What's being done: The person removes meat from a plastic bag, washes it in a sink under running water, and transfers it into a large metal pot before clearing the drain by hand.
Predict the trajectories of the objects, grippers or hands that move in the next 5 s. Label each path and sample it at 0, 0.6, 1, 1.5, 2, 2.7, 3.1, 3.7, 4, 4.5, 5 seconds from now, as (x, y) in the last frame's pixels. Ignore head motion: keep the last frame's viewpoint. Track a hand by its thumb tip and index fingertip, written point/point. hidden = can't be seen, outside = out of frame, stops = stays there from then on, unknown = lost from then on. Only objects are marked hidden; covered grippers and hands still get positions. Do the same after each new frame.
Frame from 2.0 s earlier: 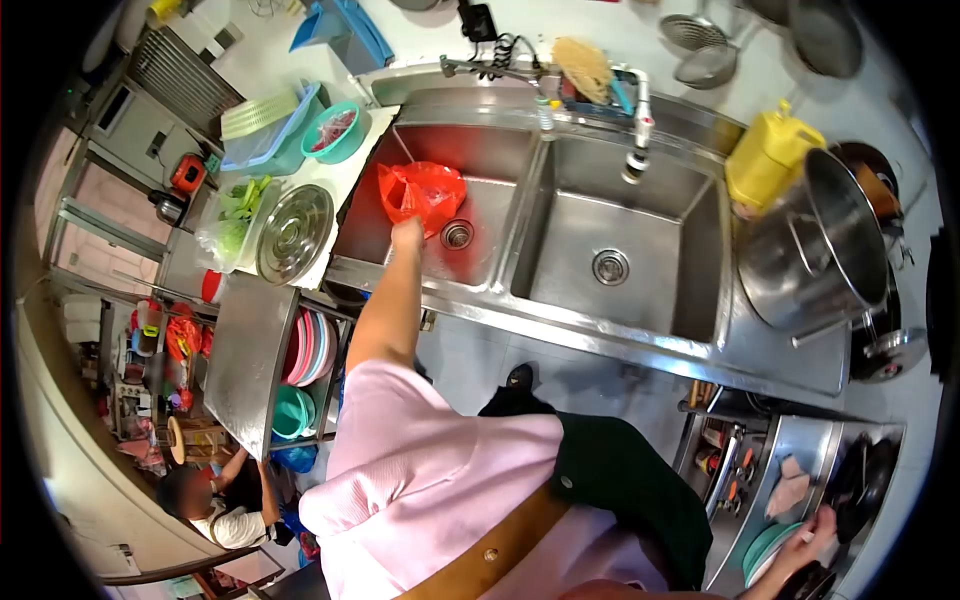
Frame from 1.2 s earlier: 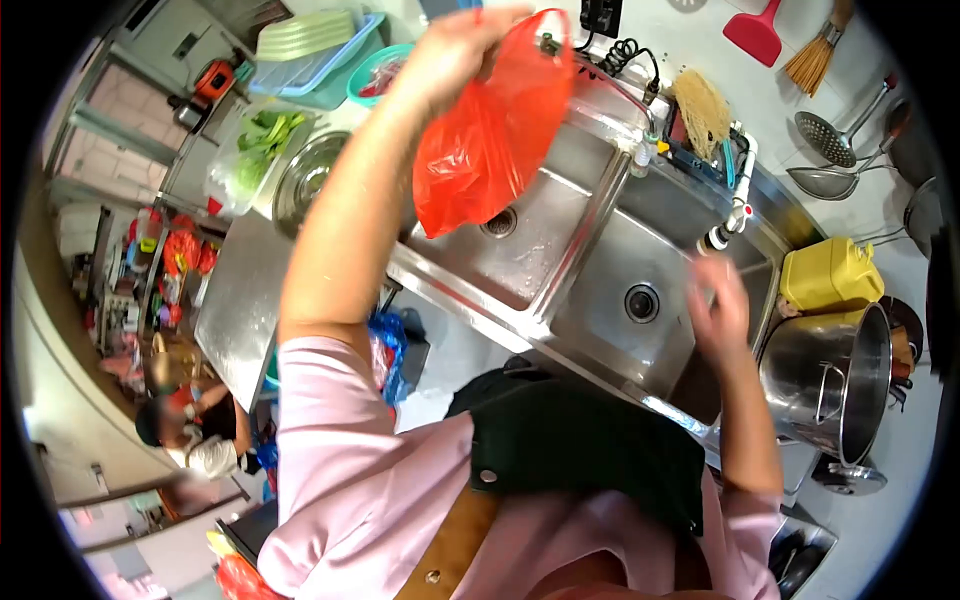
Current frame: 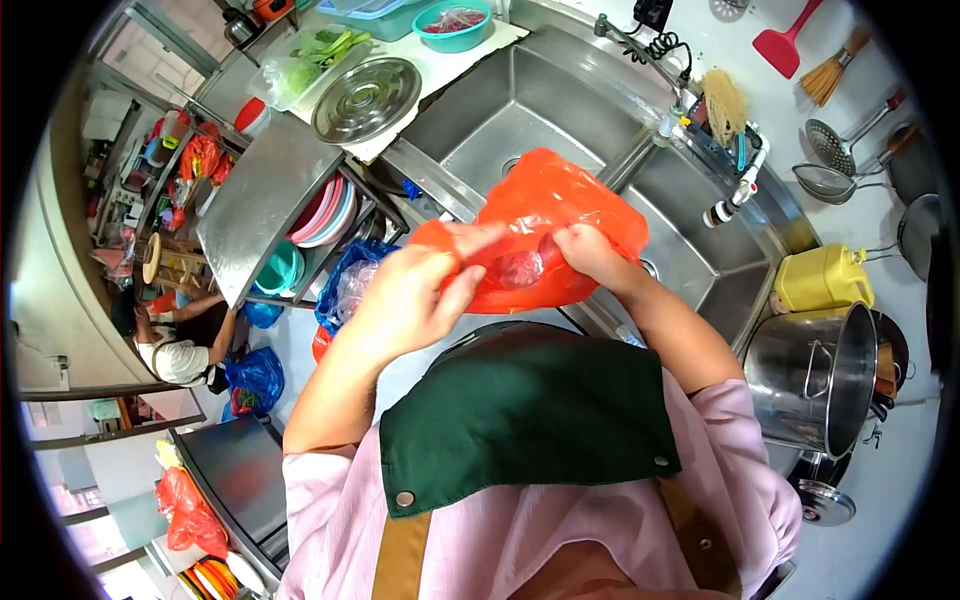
red plastic bag: (552, 225) (598, 267) (589, 306) (611, 270) (641, 260) (636, 303) (660, 303) (664, 303) (640, 297) (646, 275) (659, 285)
clear plastic bag: (519, 270) (590, 245) (635, 229) (683, 213) (647, 181) (661, 268) (692, 275) (701, 243) (677, 265) (653, 310) (698, 252)
left hand: (476, 266)/(491, 226) (581, 192)/(592, 193) (592, 266)/(598, 274) (567, 245)/(581, 245) (597, 229)/(613, 223) (629, 257)/(640, 257) (678, 269)/(689, 277) (700, 223)/(724, 224) (659, 243)/(663, 244) (675, 238)/(677, 251) (648, 245)/(653, 255)
right hand: (554, 228)/(545, 225) (612, 218)/(608, 225) (615, 320)/(606, 300) (705, 199)/(699, 198) (733, 138)/(725, 142) (722, 256)/(718, 274) (760, 249)/(759, 246) (768, 233)/(770, 238) (727, 274)/(725, 286) (679, 297)/(672, 297) (719, 259)/(714, 252)

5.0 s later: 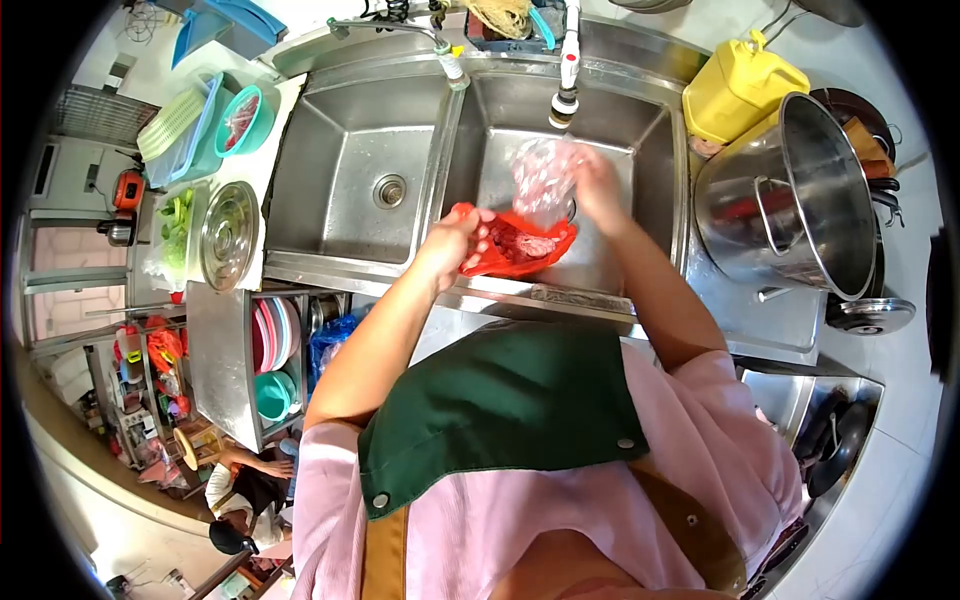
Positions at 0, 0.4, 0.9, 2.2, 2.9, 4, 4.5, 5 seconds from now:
red plastic bag: (518, 244) (499, 246) (491, 191) (541, 208) (542, 128) (615, 119) (646, 114) (684, 25)
clear plastic bag: (543, 177) (541, 274) (543, 177) (537, 263) (563, 173) (657, 143) (693, 123) (754, 57)
left hand: (478, 216)/(492, 219) (493, 195)/(504, 191) (435, 191)/(444, 177) (529, 176)/(524, 174) (479, 182)/(486, 175) (489, 223)/(495, 227) (488, 211)/(484, 211) (507, 248)/(489, 219)
right hand: (574, 166)/(562, 164) (510, 233)/(500, 199) (502, 129)/(502, 105) (519, 214)/(518, 184) (565, 91)/(566, 79) (709, 61)/(691, 52) (746, 49)/(739, 43) outside

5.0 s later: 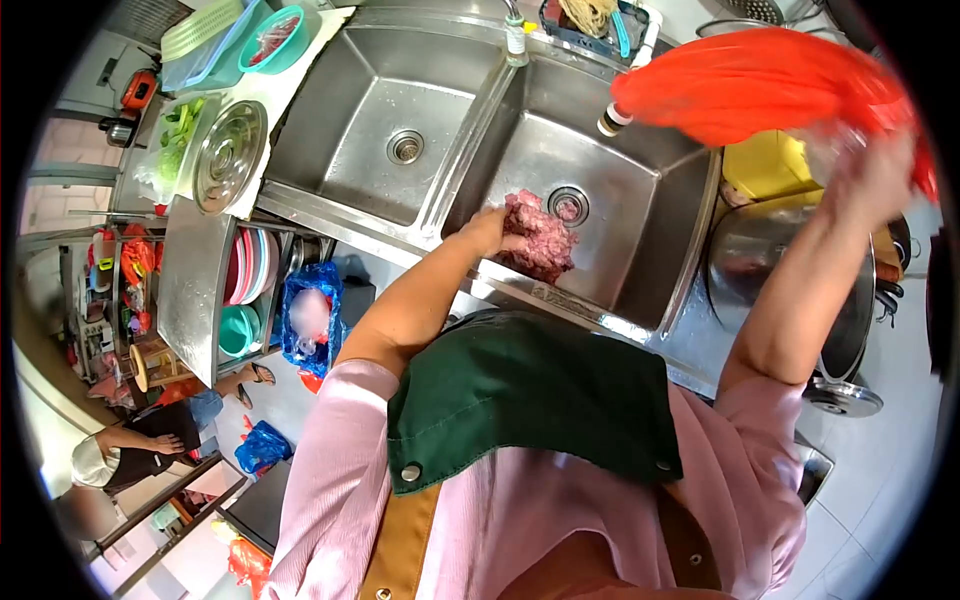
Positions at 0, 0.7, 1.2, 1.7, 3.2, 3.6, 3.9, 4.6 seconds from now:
red plastic bag: (773, 90) (286, 238) (264, 341) (310, 303) stops
handful of raw meat: hidden hidden hidden hidden (554, 155) (546, 140) (551, 140) (559, 132)
left hand: (521, 239)/(509, 204) (264, 262)/(257, 249) (286, 336)/(266, 334) (278, 220)/(283, 210) (546, 148)/(551, 151) (544, 138)/(543, 143) (550, 136)/(550, 141) (560, 136)/(559, 138)
right hand: (868, 112)/(870, 98) (315, 248)/(307, 235) (362, 239)/(364, 225) (613, 88)/(649, 75) (568, 153)/(565, 150) (554, 152)/(554, 147) (566, 147)/(566, 149) (579, 147)/(580, 150)

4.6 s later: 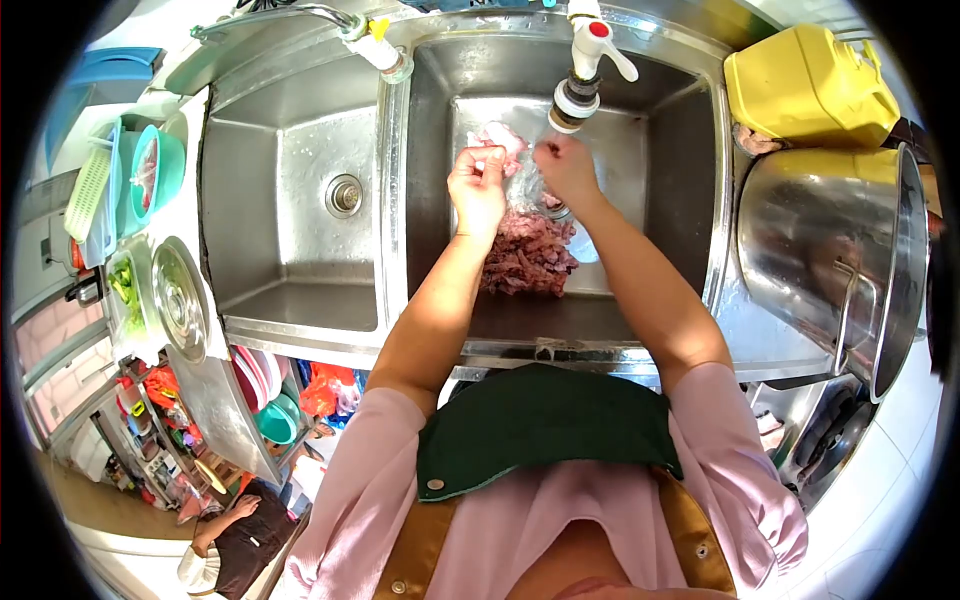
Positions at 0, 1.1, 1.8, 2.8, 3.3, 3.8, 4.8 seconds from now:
handful of raw meat: (497, 145) (576, 157) hidden (532, 160) (521, 160) (525, 161) (499, 167)
left hand: (500, 153)/(500, 153) (557, 157)/(546, 138) (506, 198)/(497, 198) (516, 131)/(535, 131) (493, 154)/(514, 156) (506, 136)/(524, 132) (484, 125)/(497, 151)
right hand: (533, 152)/(535, 152) (585, 140)/(580, 134) (575, 203)/(574, 212) (544, 124)/(540, 116) (535, 129)/(520, 121) (529, 140)/(524, 128) (543, 188)/(533, 165)

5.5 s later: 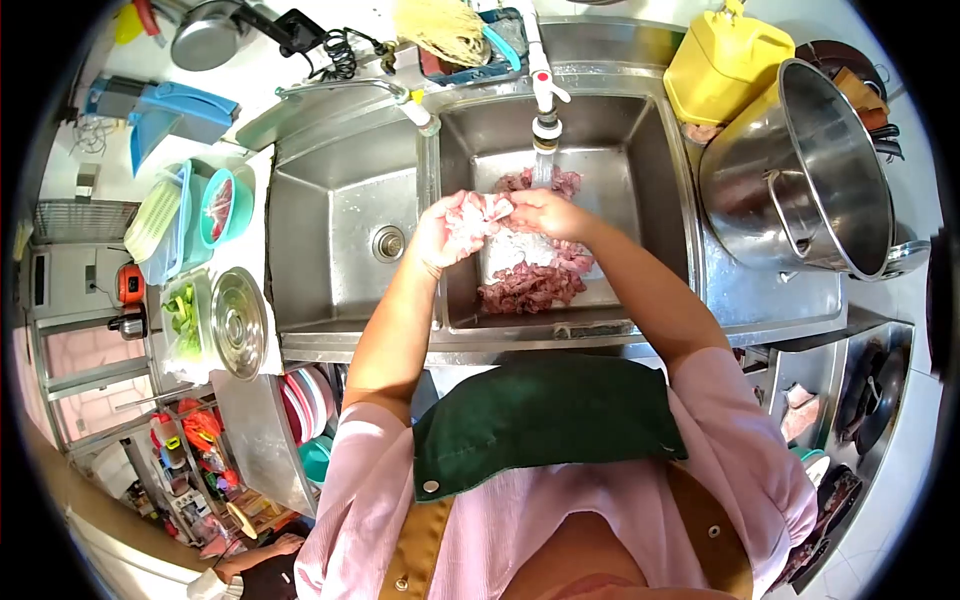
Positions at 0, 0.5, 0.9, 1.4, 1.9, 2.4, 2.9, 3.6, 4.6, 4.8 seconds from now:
handful of raw meat: (477, 216) (434, 249) (469, 257) (477, 251) (452, 246) (467, 239) (472, 245) (454, 235) (506, 247) (497, 263)
left hand: (456, 191)/(472, 203) (424, 220)/(434, 237) (460, 233)/(497, 240) (472, 231)/(488, 234) (444, 218)/(463, 221) (455, 216)/(463, 218) (471, 238)/(473, 226) (456, 233)/(462, 221) (512, 242)/(520, 240) (497, 245)/(511, 243)
right hand: (512, 218)/(501, 216) (548, 195)/(533, 183) (490, 251)/(460, 224) (496, 223)/(495, 228) (537, 181)/(538, 185) (489, 222)/(491, 223) (489, 244)/(496, 231) (549, 224)/(537, 227) (529, 239)/(536, 239) (527, 235)/(532, 236)

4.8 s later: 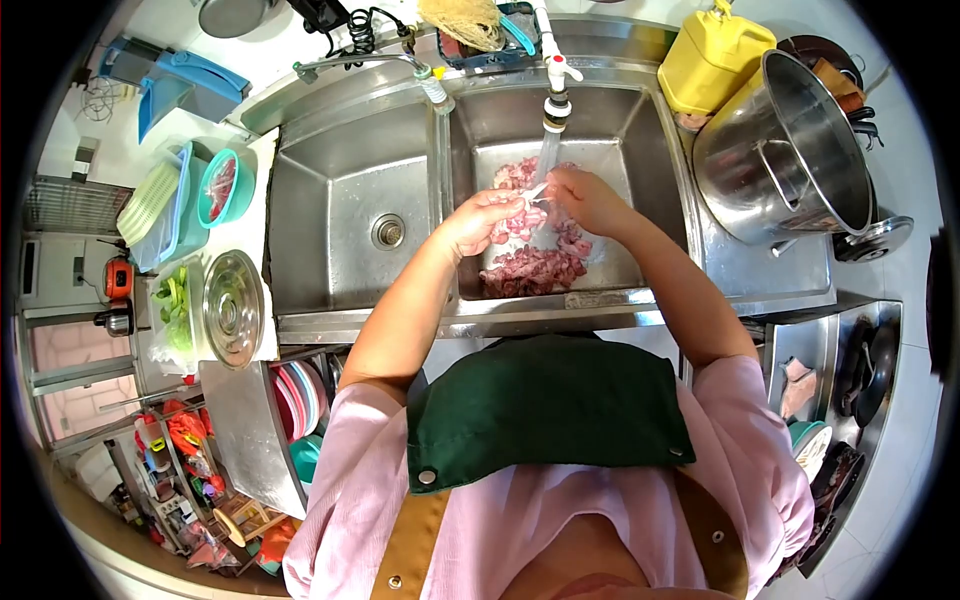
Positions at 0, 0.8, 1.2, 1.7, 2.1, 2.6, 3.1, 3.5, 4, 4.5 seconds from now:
handful of raw meat: (519, 219) (511, 212) (491, 216) (514, 212) (512, 219) (505, 222) (503, 222) (474, 209) (802, 80) (827, 187)
small clump of raw meat: hidden hidden hidden hidden hidden hidden hidden (586, 196) (698, 208) (732, 211)
left hand: (521, 199)/(532, 201) (494, 209)/(492, 211) (489, 214)/(497, 201) (514, 221)/(521, 209) (509, 218)/(514, 213) (506, 241)/(515, 233) (504, 230)/(509, 223) (482, 205)/(484, 192) (822, 70)/(818, 81) (777, 123)/(758, 124)
right hand: (549, 192)/(551, 195) (544, 187)/(544, 200) (530, 217)/(531, 200) (535, 220)/(533, 229) (540, 220)/(533, 227) (539, 209)/(515, 188) (521, 222)/(519, 217) (587, 175)/(598, 183) (709, 177)/(720, 201) (744, 184)/(747, 205)

